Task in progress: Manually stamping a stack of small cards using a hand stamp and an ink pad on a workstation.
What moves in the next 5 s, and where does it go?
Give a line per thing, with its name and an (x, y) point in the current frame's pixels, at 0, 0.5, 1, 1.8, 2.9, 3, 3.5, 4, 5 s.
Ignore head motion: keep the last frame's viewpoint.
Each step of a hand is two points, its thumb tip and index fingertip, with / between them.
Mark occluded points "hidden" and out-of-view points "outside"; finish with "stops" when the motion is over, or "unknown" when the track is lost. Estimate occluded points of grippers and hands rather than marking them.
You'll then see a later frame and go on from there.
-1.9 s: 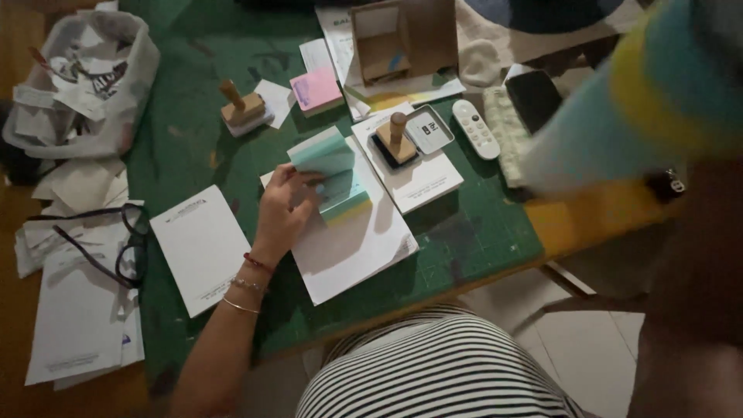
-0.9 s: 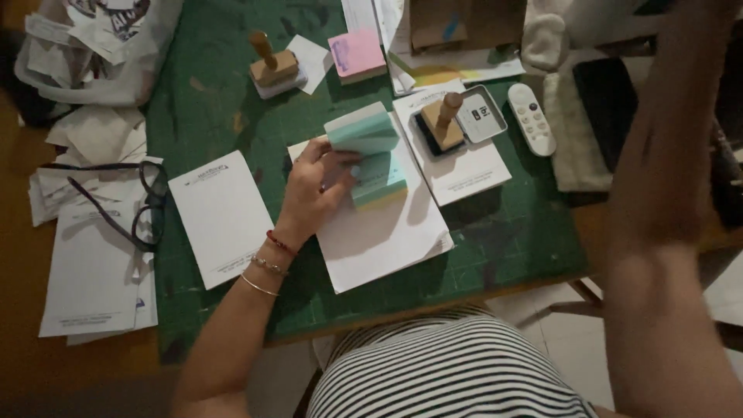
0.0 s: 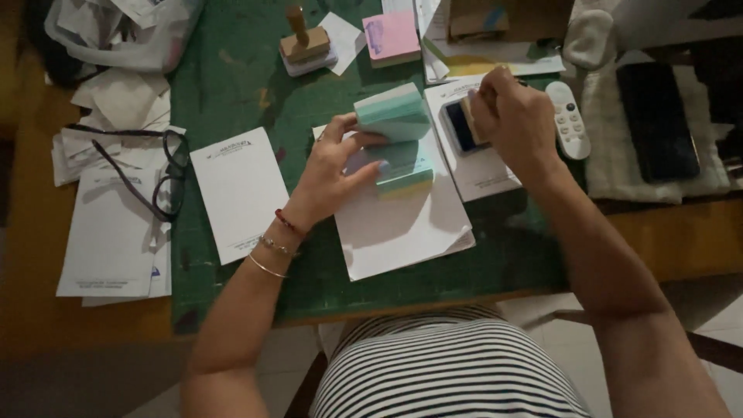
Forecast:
wooden hand stamp: (482, 114) (483, 116) (484, 112) (484, 113) (478, 115) (478, 110) (400, 172) (393, 176) (482, 105)
left hand: (382, 163)/(385, 142) (392, 191)/(384, 146) (388, 188)/(384, 148) (370, 147)/(375, 141) (373, 158)/(386, 135) (371, 160)/(385, 134) (379, 161)/(387, 131) (381, 162)/(387, 130) (375, 159)/(388, 144)
right hand: (476, 91)/(491, 91) (476, 92)/(493, 94) (476, 94)/(491, 90) (480, 96)/(492, 86) (472, 107)/(492, 85) (477, 111)/(497, 84) (410, 171)/(405, 155) (399, 175)/(399, 162) (483, 91)/(504, 83)

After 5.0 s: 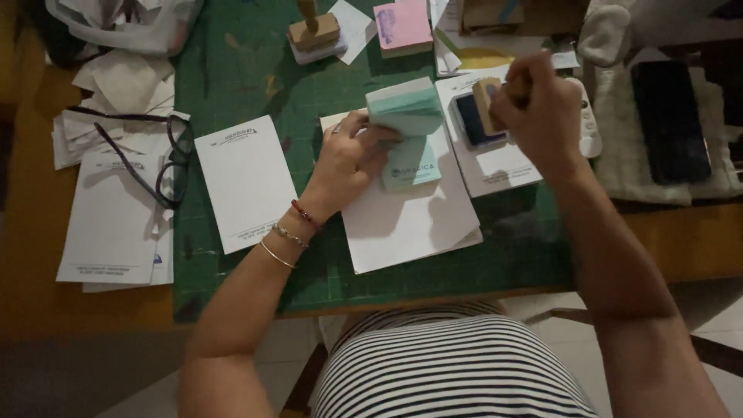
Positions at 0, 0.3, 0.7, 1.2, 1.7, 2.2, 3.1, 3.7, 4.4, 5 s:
wooden hand stamp: (495, 101) (482, 111) (483, 113) (483, 113) (482, 113) (482, 113) (483, 113) (483, 111) (488, 103) (404, 169)
left hand: (383, 154)/(397, 139) (385, 155)/(397, 138) (399, 186)/(398, 136) (389, 160)/(395, 142) (381, 142)/(386, 133) (376, 134)/(366, 123) (380, 142)/(395, 133) stops
right hand: (495, 87)/(518, 79) (483, 97)/(495, 91) (484, 97)/(497, 90) (483, 101)/(493, 88) (482, 101)/(493, 88) (486, 98)/(493, 88) (483, 100)/(494, 87) (487, 97)/(496, 84) (487, 103)/(509, 81) (415, 170)/(410, 152)

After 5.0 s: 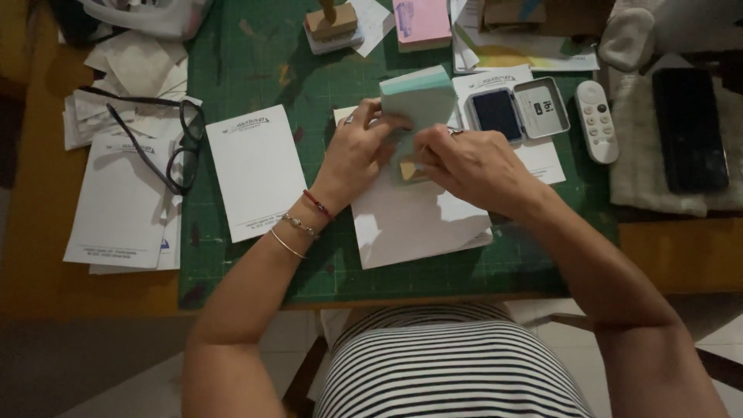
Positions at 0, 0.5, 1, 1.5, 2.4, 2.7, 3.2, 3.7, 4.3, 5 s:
wooden hand stamp: (417, 165) (415, 165) (506, 112) (497, 110) stops
left hand: (393, 141)/(407, 123) (396, 139)/(409, 127) (394, 141)/(407, 127) (399, 146)/(410, 131) (407, 175)/(409, 125) (400, 156)/(408, 129) (387, 128)/(389, 123) (396, 131)/(400, 137) (393, 141)/(411, 125) (394, 141)/(411, 124)
right hand: (428, 166)/(424, 147) (419, 167)/(422, 153) (513, 99)/(535, 84) (499, 93)/(519, 89) (495, 98)/(512, 91) (496, 99)/(511, 92) (497, 98)/(510, 93) (493, 102)/(510, 90) (496, 97)/(511, 87) (499, 95)/(516, 88)

